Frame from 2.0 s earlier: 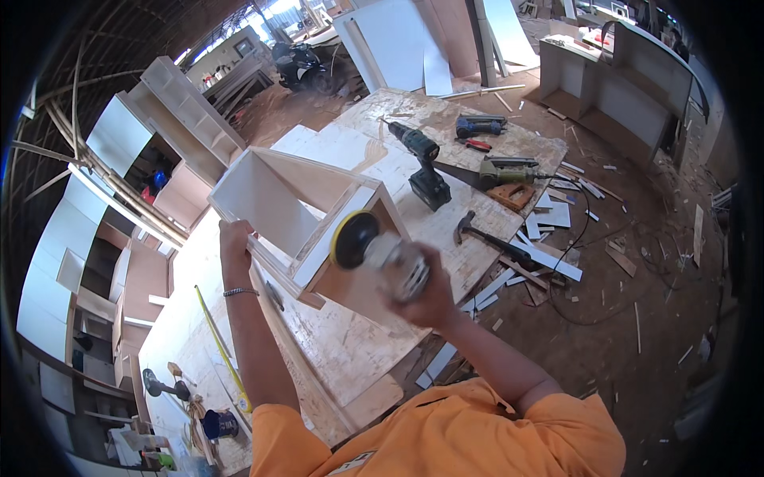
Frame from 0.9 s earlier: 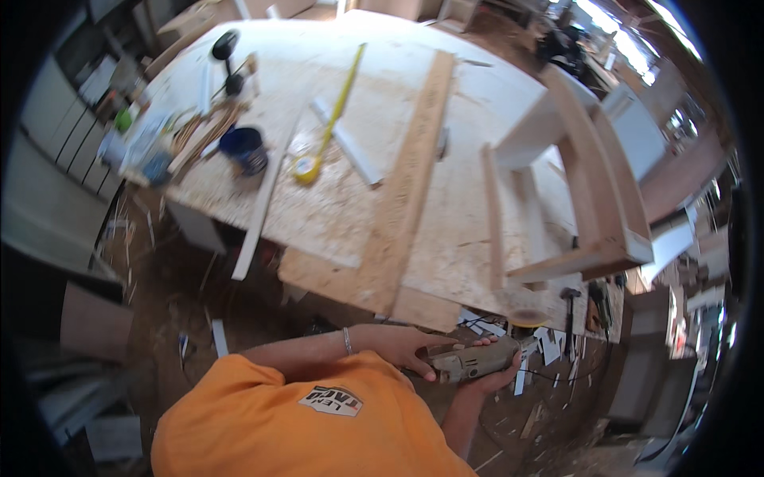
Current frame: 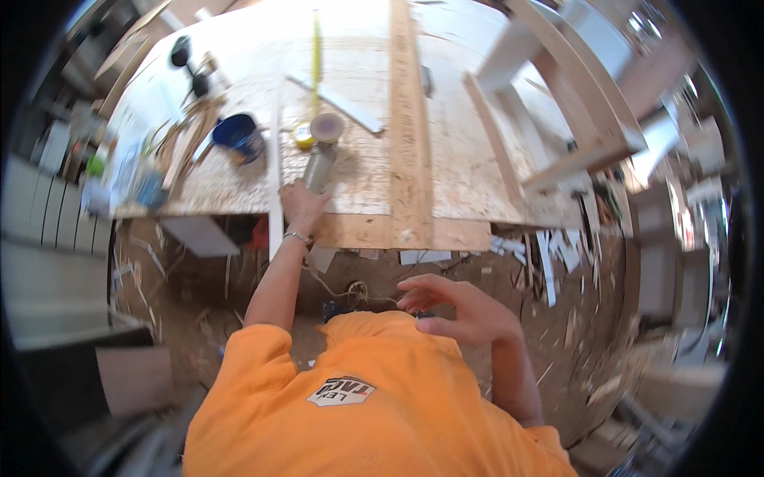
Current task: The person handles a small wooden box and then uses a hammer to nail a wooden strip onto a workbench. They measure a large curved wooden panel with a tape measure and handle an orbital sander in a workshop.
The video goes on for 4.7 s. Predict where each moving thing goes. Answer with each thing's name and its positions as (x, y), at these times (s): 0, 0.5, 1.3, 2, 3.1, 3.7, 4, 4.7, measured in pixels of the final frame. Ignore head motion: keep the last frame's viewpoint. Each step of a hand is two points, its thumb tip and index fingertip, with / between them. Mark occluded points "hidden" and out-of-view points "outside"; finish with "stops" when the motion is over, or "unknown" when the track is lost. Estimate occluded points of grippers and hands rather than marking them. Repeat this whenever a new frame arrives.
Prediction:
small open wooden box: (555, 101) (555, 101) (568, 114) (617, 201) (479, 450) outside (331, 468) (317, 438)
left hand: (328, 195)/(300, 187) (322, 189)/(293, 180) (429, 221)/(418, 207) (678, 193)/(661, 169) (552, 456)/(545, 454) outside outside (345, 453)/(341, 448)
right hand: (419, 329)/(405, 286) (598, 430)/(594, 386) (617, 113)/(610, 133) (628, 295)/(624, 286) outside outside outside (297, 465)/(306, 469)

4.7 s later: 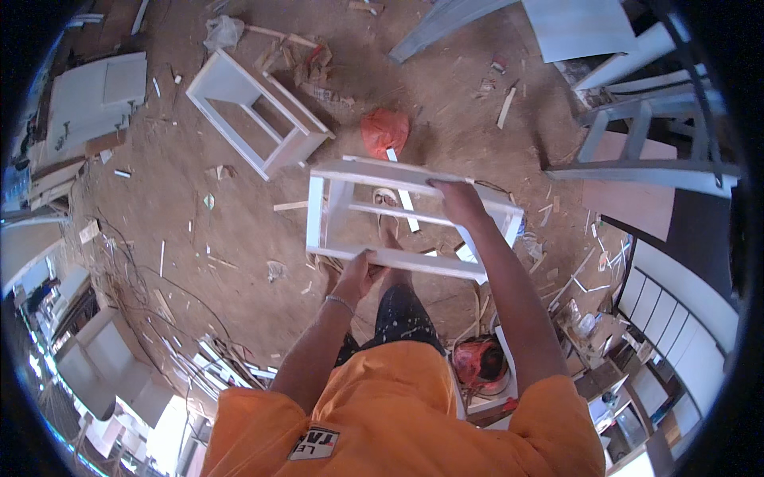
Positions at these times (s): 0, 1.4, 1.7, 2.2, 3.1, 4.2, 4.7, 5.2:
disc sander with yellow pad: (431, 475) (431, 475) (431, 475) (431, 475) (431, 475) (439, 474) (500, 451) (499, 450)
small open wooden box: (412, 221) (411, 109) (411, 109) (411, 109) (411, 109) (411, 109) hidden hidden
left hand: (370, 249)/(378, 252) (296, 374)/(302, 367) (317, 392)/(319, 388) (352, 358)/(354, 353) (310, 405)/(312, 401) (424, 468)/(441, 463) (486, 444)/(500, 440) (484, 445)/(504, 439)
right hand: (447, 198)/(429, 181) (320, 293)/(318, 283) (237, 320)/(242, 316) (224, 382)/(227, 378) (258, 454)/(258, 455) (324, 461)/(319, 459) (343, 467)/(340, 467) (320, 451)/(318, 438)

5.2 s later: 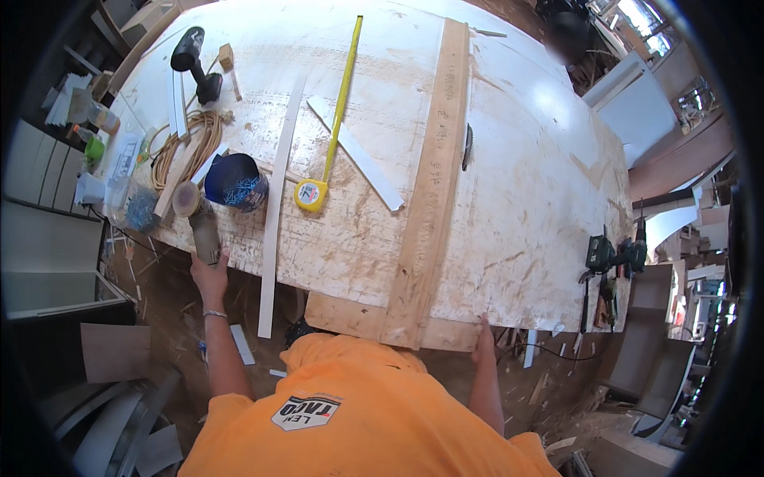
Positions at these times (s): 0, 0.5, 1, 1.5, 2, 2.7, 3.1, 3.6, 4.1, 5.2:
long T-shaped wooden guide: (434, 185) (443, 189) (420, 180) (428, 156) (417, 155) (435, 156) (424, 147) (445, 186) (415, 175) (421, 147)
yellow tape measure: (310, 196) (312, 191) (313, 192) (410, 242) (546, 282) (540, 266) stops
short white wooden strip: (357, 155) (357, 155) (357, 155) (357, 155) (357, 155) (357, 155) (357, 155) (356, 148) (340, 145) hidden
left hand: (225, 252)/(196, 249) (328, 202)/(311, 184) (328, 203)/(307, 179) (409, 260)/(398, 210) (381, 265)/(370, 233) (407, 267)/(392, 236) (407, 270)/(393, 238) (396, 206)/(376, 192) (362, 194)/(343, 169) (388, 253)/(377, 216)
right hand: (486, 317)/(476, 322) (441, 341)/(444, 333) (375, 333)/(384, 328) (417, 240)/(406, 235) (554, 268)/(545, 273) (526, 266)/(539, 270) (416, 341)/(410, 316) (405, 340)/(397, 337) (450, 338)/(437, 340) (518, 282)/(526, 268)

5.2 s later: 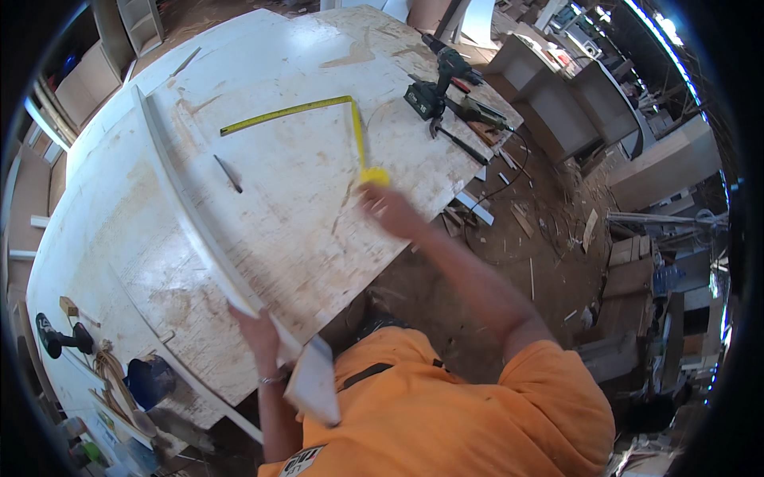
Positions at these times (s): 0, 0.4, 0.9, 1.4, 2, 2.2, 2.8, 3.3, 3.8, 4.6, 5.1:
long T-shaped wooden guide: (191, 227) (188, 233) (211, 251) (225, 265) (199, 241) (190, 226) (186, 225) (215, 235) (230, 226) (172, 292) (169, 284)
black claw hammer: (458, 142) (440, 144) (454, 166) (313, 307) (231, 224) (213, 195) (211, 198) (363, 182) (369, 199) stops
long thin white edging strip: (179, 364) (179, 364) (179, 364) (179, 364) (179, 364) (179, 364) (179, 364) (179, 364) (179, 364) outside hidden
left hand: (260, 313)/(226, 300) (250, 334)/(219, 321) (236, 300)/(230, 301) (245, 293)/(246, 296) (239, 300)/(240, 304) (242, 301)/(238, 308) (246, 299)/(245, 305) (291, 273)/(271, 278) (226, 344)/(200, 361) (114, 476)/outside unknown
right hand: (362, 218)/(356, 200) (454, 164)/(462, 158) (459, 184)/(463, 181) (313, 307)/(316, 319) (229, 224)/(230, 238) (207, 194)/(207, 207) (208, 196)/(209, 207) (372, 181)/(371, 165) (268, 268)/(261, 239) (210, 329)/(204, 300) (208, 326)/(205, 299)

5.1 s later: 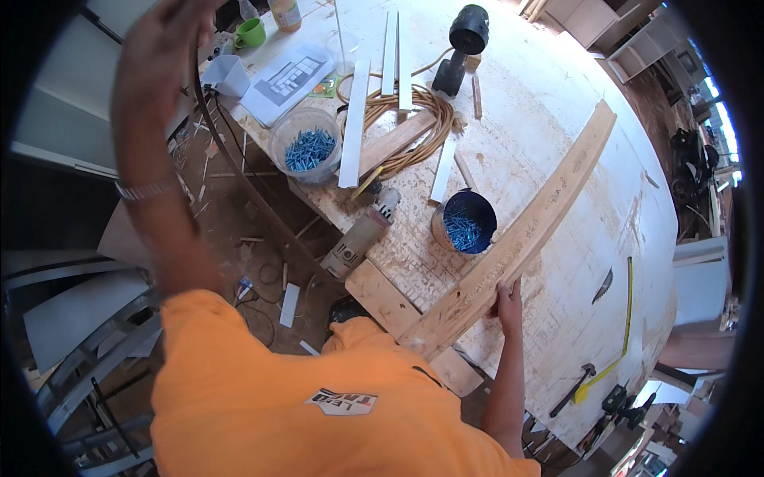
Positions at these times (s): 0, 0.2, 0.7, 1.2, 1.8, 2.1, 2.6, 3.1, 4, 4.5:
disc sander with yellow pad: (364, 229) (364, 229) (364, 229) (363, 224) (379, 245) (492, 386) outside outside (608, 439) (604, 440)
long thin white edging strip: (215, 131) (217, 214) (273, 80) stops
left hand: outside outside (309, 40)/(310, 33) (358, 266)/(337, 237) (364, 332)/(360, 272) (437, 429)/(451, 384) outside outside/(483, 476) (478, 457)/(472, 450) (457, 473)/(451, 466)
right hand: (502, 282)/(518, 270) (502, 283)/(518, 272) (502, 283)/(516, 273) (501, 281)/(511, 270) (490, 282)/(511, 271) (442, 431)/(461, 384) outside outside (593, 441)/(606, 434) (597, 439)/(603, 436)

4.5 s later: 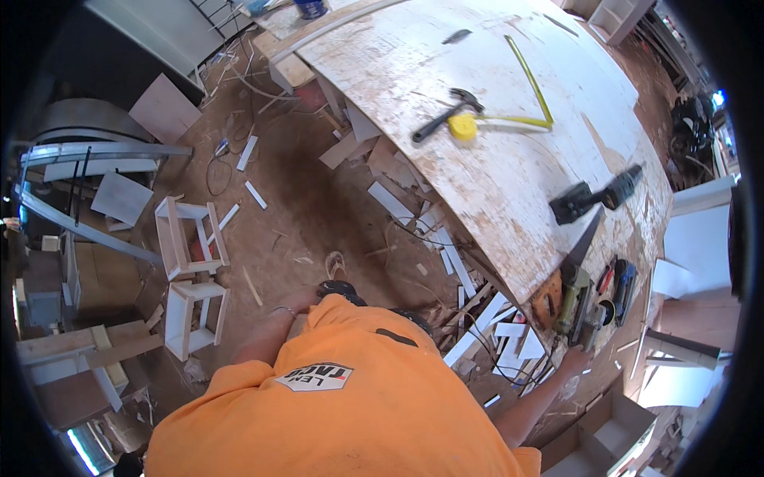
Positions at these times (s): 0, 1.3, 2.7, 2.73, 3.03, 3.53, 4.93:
disc sander with yellow pad: (593, 324) hidden hidden hidden (546, 168) stops
long T-shaped wooden guide: (328, 26) (355, 28) (364, 17) (365, 16) (365, 18) (368, 15) (365, 10)
yellow tape measure: (462, 126) (462, 126) (462, 126) (462, 126) (462, 126) (462, 126) (320, 82)
left hand: (325, 302)/(323, 293) (225, 79)/(230, 84) (272, 35)/(276, 40) (273, 34)/(277, 39) (273, 35)/(275, 40) (268, 32)/(265, 32) (311, 31)/(317, 18)
right hand: (583, 346)/(594, 345) (349, 34)/(352, 39) (325, 26)/(340, 30) (325, 26)/(339, 29) (326, 34)/(336, 37) (450, 115)/(459, 124) (316, 60)/(325, 69)

